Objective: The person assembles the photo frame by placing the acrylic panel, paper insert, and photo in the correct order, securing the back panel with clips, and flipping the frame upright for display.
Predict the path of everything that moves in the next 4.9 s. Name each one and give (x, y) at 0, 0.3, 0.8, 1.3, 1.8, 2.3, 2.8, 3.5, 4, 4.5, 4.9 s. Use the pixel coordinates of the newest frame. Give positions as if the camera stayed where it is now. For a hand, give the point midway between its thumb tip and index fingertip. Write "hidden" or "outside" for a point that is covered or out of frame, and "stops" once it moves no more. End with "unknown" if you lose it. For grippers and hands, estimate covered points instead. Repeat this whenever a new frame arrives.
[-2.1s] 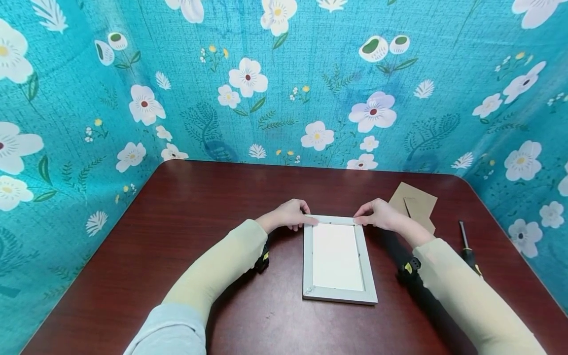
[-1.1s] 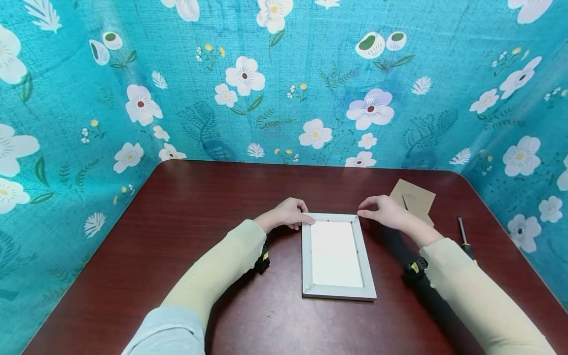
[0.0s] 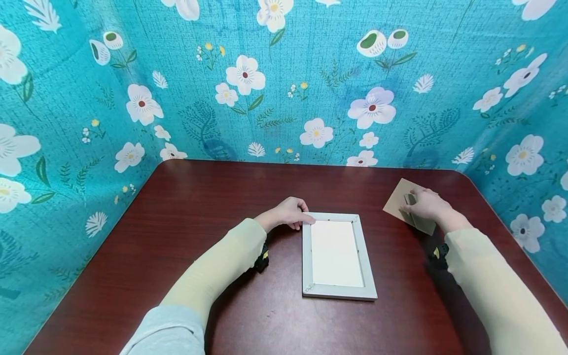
brown back panel with stand: (409, 205) (409, 205) (410, 206) (410, 206) (409, 200) (396, 191) (372, 202) (348, 232) (341, 246) (335, 251) (336, 251)
right hand: (412, 200) (411, 201) (417, 211) (418, 206) (417, 205) (403, 192) (377, 198) (353, 228) (344, 243) (338, 247) (338, 248)

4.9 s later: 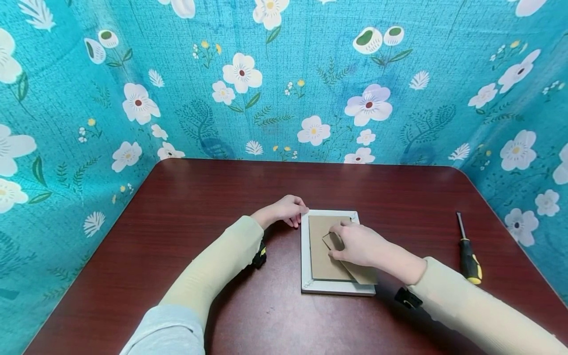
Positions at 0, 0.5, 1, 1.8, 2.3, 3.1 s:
right hand: (336, 244) (335, 246) (335, 247) (335, 247) (335, 248) (338, 231)

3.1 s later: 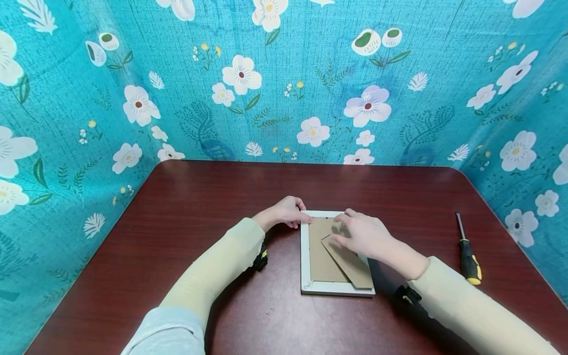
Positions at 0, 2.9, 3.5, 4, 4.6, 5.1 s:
black and yellow screwdriver: (465, 246) (459, 221) (418, 206) (389, 218) (372, 228) (367, 231)
right hand: (338, 232) (465, 221) (417, 206) (386, 217) (371, 226) (366, 232)

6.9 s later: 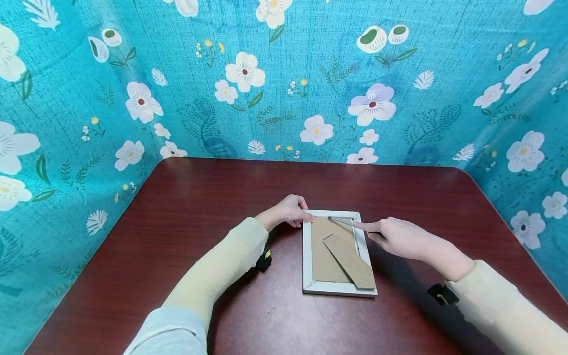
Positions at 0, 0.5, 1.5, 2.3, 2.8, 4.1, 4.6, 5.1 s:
black and yellow screwdriver: (367, 231) (367, 234) (373, 238) (408, 260) (407, 272) stops
right hand: (368, 232) (367, 234) (371, 237) (404, 259) (402, 271) stops

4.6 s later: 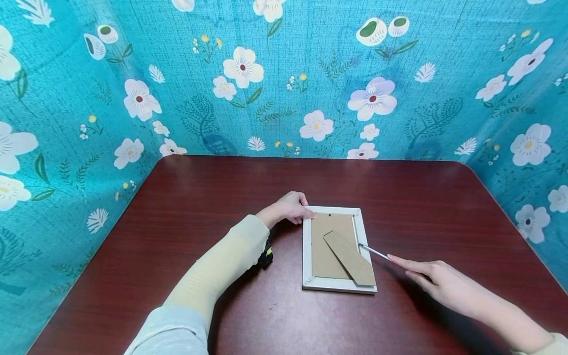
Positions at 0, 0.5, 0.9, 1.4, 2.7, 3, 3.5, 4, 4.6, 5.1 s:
black and yellow screwdriver: (406, 268) (407, 268) (404, 268) (403, 261) (389, 246) (378, 247) (359, 246) stops
right hand: (402, 266) (402, 267) (400, 268) (399, 262) (386, 249) (373, 247) (362, 246) (363, 244) (361, 249) (359, 250)

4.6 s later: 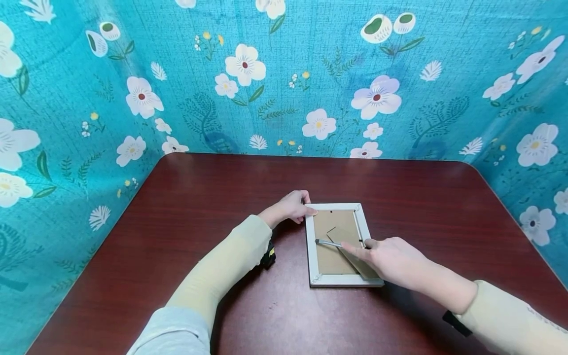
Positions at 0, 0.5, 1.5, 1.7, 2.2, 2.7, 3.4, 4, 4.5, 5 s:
black and yellow screwdriver: (360, 248) (360, 249) (372, 248) (381, 252) (387, 259) (384, 273) (383, 272) (383, 268) stops
left hand: (317, 211) (317, 211) (317, 211) (316, 209) (317, 202) (320, 228) unknown
right hand: (363, 250) (361, 251) (369, 251) (379, 254) (386, 260) (380, 274) (380, 273) (381, 269) (379, 268) (384, 267)

